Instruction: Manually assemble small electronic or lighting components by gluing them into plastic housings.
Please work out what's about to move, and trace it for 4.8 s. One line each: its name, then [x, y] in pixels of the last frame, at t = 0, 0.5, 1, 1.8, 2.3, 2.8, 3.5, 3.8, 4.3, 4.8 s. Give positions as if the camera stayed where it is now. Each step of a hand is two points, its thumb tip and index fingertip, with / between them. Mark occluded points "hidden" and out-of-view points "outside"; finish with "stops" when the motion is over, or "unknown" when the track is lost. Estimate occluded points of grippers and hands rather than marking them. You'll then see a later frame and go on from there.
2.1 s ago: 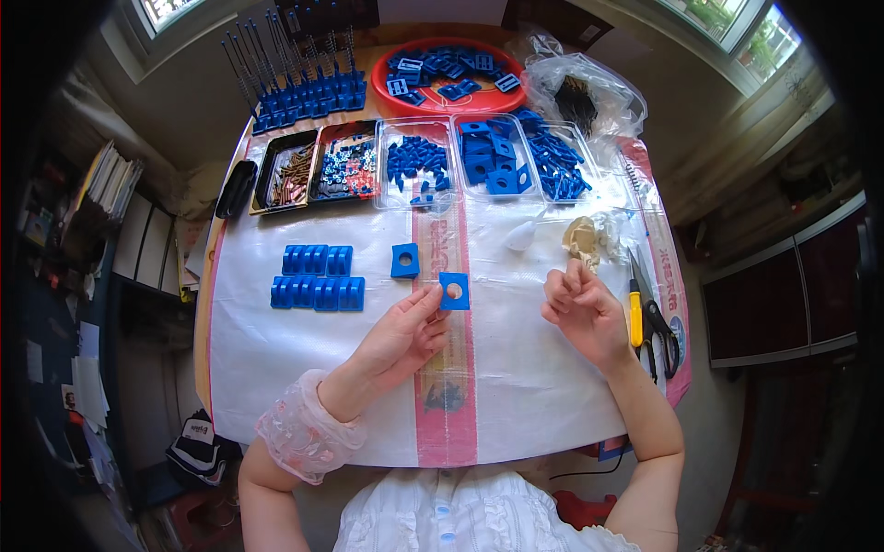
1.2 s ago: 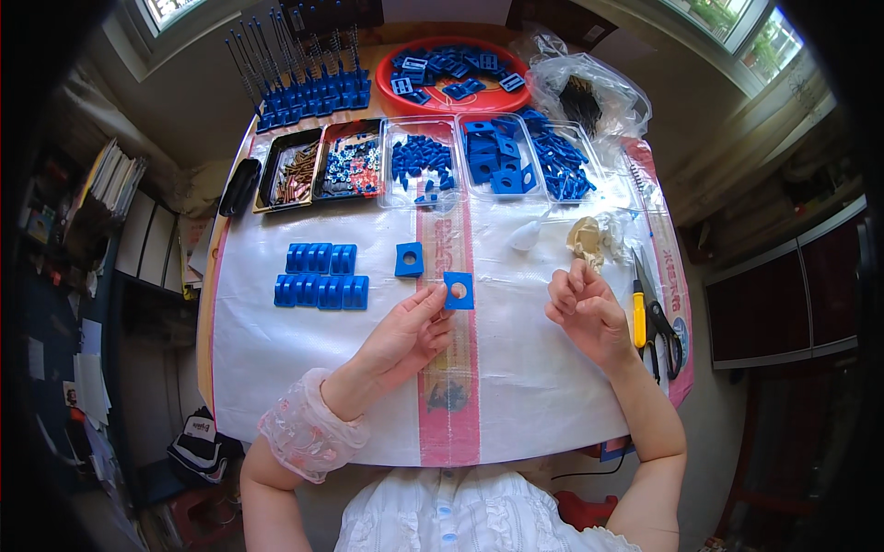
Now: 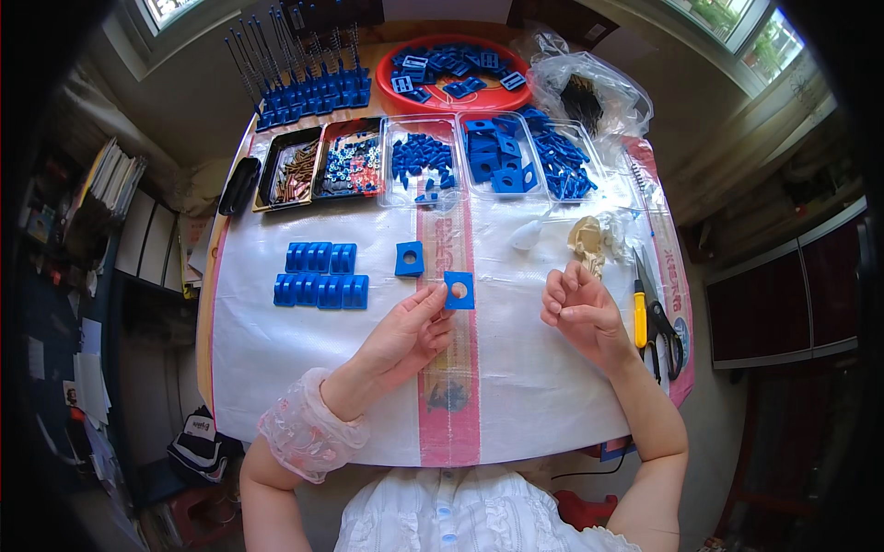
right hand: [566, 316]/[576, 286] [566, 314]/[580, 306] [571, 315]/[579, 307] [566, 300]/[561, 298] [561, 302]/[565, 294] [546, 317]/[565, 297] [551, 310]/[554, 291] [555, 299]/[545, 292] [554, 300]/[548, 296] [556, 301]/[550, 298]

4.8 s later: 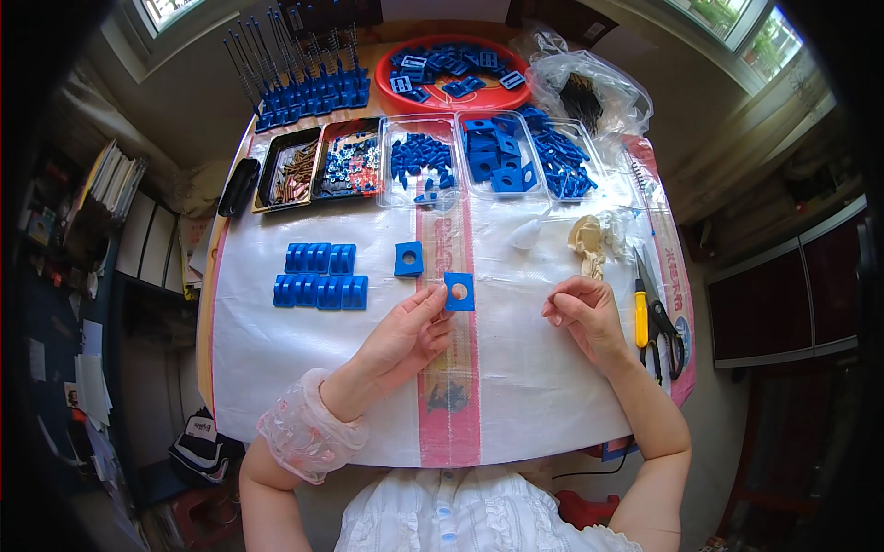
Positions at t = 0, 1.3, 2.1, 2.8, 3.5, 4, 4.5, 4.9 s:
blue square plate with round hole: [459, 291] [459, 291] [460, 290] [488, 311] [509, 305] [502, 303] [510, 292] [513, 297]
left hand: [440, 285]/[462, 295] [441, 285]/[463, 296] [440, 283]/[463, 293] [464, 308]/[488, 317] [489, 304]/[506, 309] [480, 302]/[502, 305] [470, 324]/[481, 322] [357, 289]/[333, 290]
right hand: [556, 300]/[551, 297] [580, 303]/[578, 294] [534, 330]/[533, 286] [516, 365]/[508, 293] [518, 343]/[495, 277] [508, 333]/[482, 274] [515, 321]/[491, 264] [519, 330]/[498, 273]

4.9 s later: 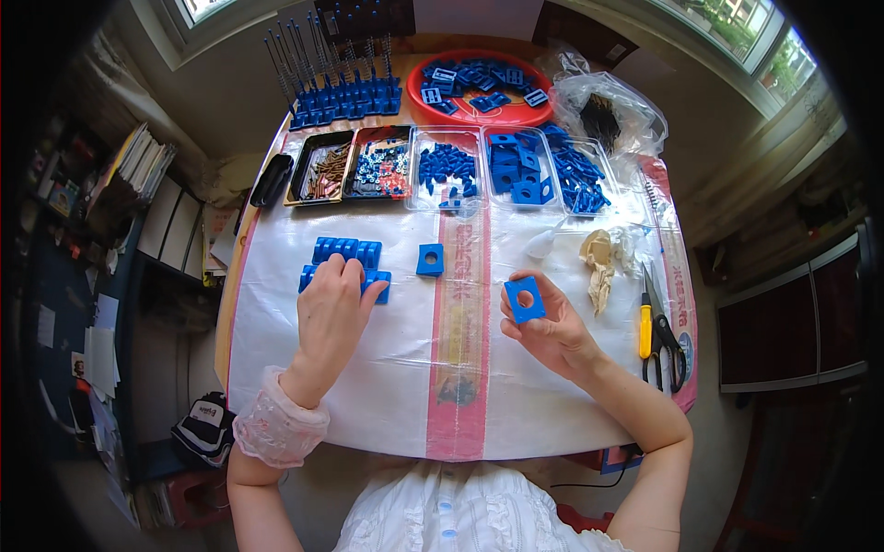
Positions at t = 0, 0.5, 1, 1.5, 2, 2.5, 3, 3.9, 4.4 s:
blue square plate with round hole: [525, 299] [520, 303] [525, 297] [521, 296] [531, 314] [522, 330] [509, 328] [531, 295] [535, 280]
blue ribbed plastic housing: [378, 286] [402, 290] [467, 324] [453, 312] [467, 320] [480, 328] [475, 332] [465, 312] [472, 313]
left hand: [380, 283]/[358, 283] [405, 300]/[387, 287] [467, 308]/[483, 296] [487, 298]/[482, 312] [506, 329]/[511, 319] [514, 340]/[521, 322] [507, 330]/[525, 327] [453, 292]/[487, 284] [467, 290]/[495, 296]
right hand: [528, 329]/[512, 276] [521, 334]/[508, 281] [523, 330]/[513, 272] [518, 329]/[513, 273] [539, 333]/[536, 292] [542, 341]/[527, 309] [519, 346]/[516, 308] [536, 318]/[543, 277] [540, 306]/[545, 261]

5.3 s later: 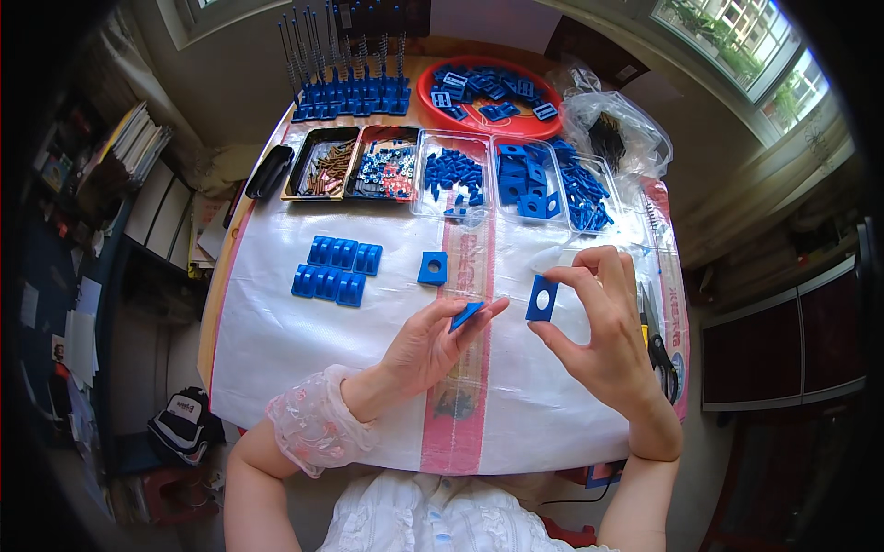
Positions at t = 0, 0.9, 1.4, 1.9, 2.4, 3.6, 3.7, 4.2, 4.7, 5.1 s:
blue square plate with round hole: [541, 299] [542, 296] [542, 296] [539, 298] [514, 310] [501, 322] stops
blue ribbed plastic housing: [466, 316] [477, 321] [485, 324] [492, 321] [488, 315] [490, 327] stops
left hand: [458, 291]/[487, 300] [475, 301]/[496, 308] [472, 301]/[498, 313] [474, 304]/[498, 304] [474, 307]/[487, 294] [480, 319]/[495, 304] stops
right hand: [544, 325]/[555, 279] [542, 323]/[556, 279] [542, 323]/[555, 278] [540, 324]/[551, 281] [516, 335]/[524, 293] [510, 347]/[503, 303] unknown

